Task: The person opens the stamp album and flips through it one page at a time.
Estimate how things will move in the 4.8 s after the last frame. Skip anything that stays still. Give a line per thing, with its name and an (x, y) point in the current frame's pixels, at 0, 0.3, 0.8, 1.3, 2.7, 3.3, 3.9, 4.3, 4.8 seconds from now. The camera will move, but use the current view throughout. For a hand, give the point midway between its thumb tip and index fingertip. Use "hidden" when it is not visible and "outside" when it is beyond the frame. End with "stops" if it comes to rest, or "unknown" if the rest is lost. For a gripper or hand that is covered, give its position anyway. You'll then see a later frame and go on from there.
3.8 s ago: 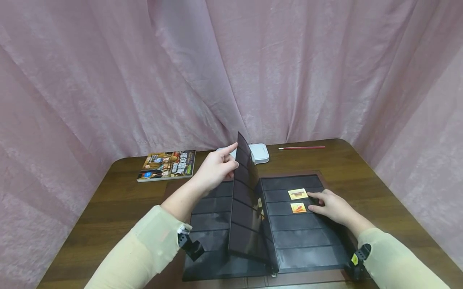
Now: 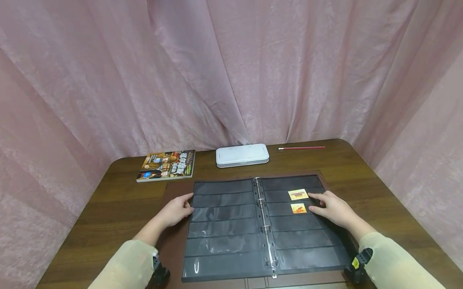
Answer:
black stamp album page with two yellow stamps: (302, 221) (302, 221) (302, 221) (302, 221) (306, 219) (307, 219) (308, 216) (308, 214) (306, 211)
left hand: (192, 200) (194, 203) (194, 204) (193, 204) (194, 203) (200, 195) (206, 187) (207, 183) (208, 180)
right hand: (306, 201) (306, 201) (311, 203) (321, 202) (327, 195) (326, 192) (326, 186) (326, 180) (321, 175)

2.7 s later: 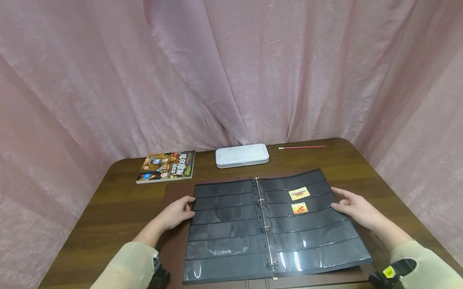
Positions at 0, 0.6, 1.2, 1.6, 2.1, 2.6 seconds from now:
black stamp album page with two yellow stamps: (307, 220) (307, 220) (309, 217) (308, 214) (307, 212) (302, 208)
left hand: (194, 205) (200, 196) (206, 188) (206, 184) (207, 181) (214, 175)
right hand: (328, 195) (327, 192) (327, 186) (327, 181) (321, 175) (310, 169)

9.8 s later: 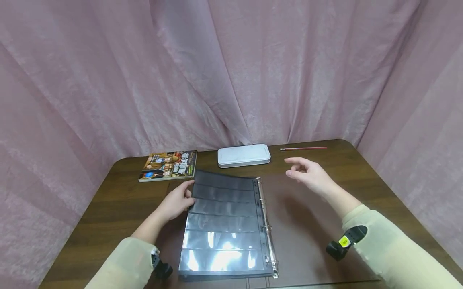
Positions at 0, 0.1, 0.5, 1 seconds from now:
left hand: (193, 189) (192, 192) (192, 198) (195, 201)

